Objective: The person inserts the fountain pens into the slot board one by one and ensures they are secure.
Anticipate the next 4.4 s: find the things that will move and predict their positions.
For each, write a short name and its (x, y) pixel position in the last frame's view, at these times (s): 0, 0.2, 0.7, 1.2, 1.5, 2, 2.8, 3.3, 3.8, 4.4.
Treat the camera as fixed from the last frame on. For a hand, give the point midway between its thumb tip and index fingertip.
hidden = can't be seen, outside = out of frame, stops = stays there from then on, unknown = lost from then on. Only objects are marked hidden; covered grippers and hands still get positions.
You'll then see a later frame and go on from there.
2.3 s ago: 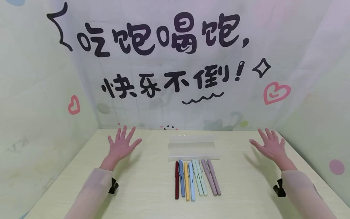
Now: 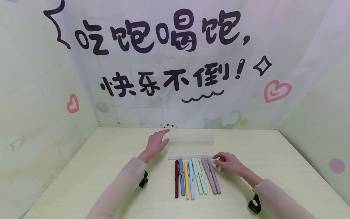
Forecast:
mauve fountain pen: (214, 176) (214, 176) (215, 176) (217, 177) (218, 178) (217, 179) (223, 176) (223, 165) (223, 153) (219, 141)
right hand: (208, 160) (206, 160) (203, 160) (206, 161) (206, 162) (208, 164) (210, 158) (213, 147) (217, 136) (213, 125)

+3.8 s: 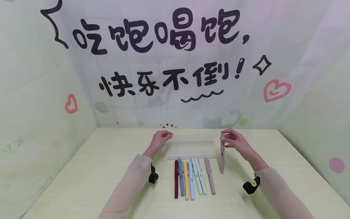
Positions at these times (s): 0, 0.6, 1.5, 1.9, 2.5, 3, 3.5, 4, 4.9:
mauve fountain pen: (223, 153) (218, 141) (217, 135) (216, 136) stops
right hand: (216, 136) (213, 125) (212, 120) (211, 122) (209, 125) (208, 125) (209, 125) (210, 125) (215, 125)

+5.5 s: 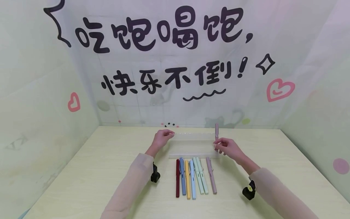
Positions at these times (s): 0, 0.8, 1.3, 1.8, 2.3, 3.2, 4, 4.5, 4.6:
mauve fountain pen: (212, 175) (212, 175) (211, 175) (212, 178) (216, 179) (216, 171) (214, 147) (214, 140) (215, 139)
right hand: (209, 145) (205, 159) (204, 160) (201, 163) (202, 164) (203, 154) (205, 131) (207, 124) (207, 123)

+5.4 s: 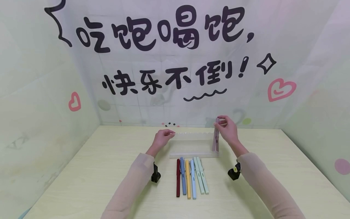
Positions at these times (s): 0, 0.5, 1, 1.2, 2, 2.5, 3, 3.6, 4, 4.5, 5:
right hand: (211, 120) (209, 124) (208, 126) (208, 126) (207, 125) (207, 125) (206, 125) (212, 121) (215, 128) (203, 151) (195, 160)

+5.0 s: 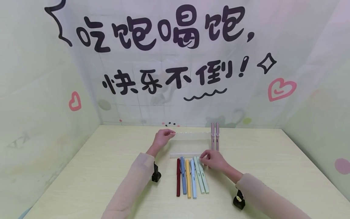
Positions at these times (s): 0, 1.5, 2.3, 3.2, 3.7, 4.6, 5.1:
mint green fountain pen: (203, 175) (212, 179) (215, 170) (214, 142) (211, 136) stops
right hand: (195, 159) (197, 164) (199, 153) (207, 125) (207, 120) (205, 121) (203, 123)

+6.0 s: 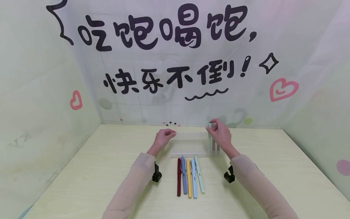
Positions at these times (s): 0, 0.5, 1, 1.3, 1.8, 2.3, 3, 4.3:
right hand: (203, 125) (202, 124) (202, 124) (202, 124) (204, 124) (202, 138) (193, 157) (193, 162)

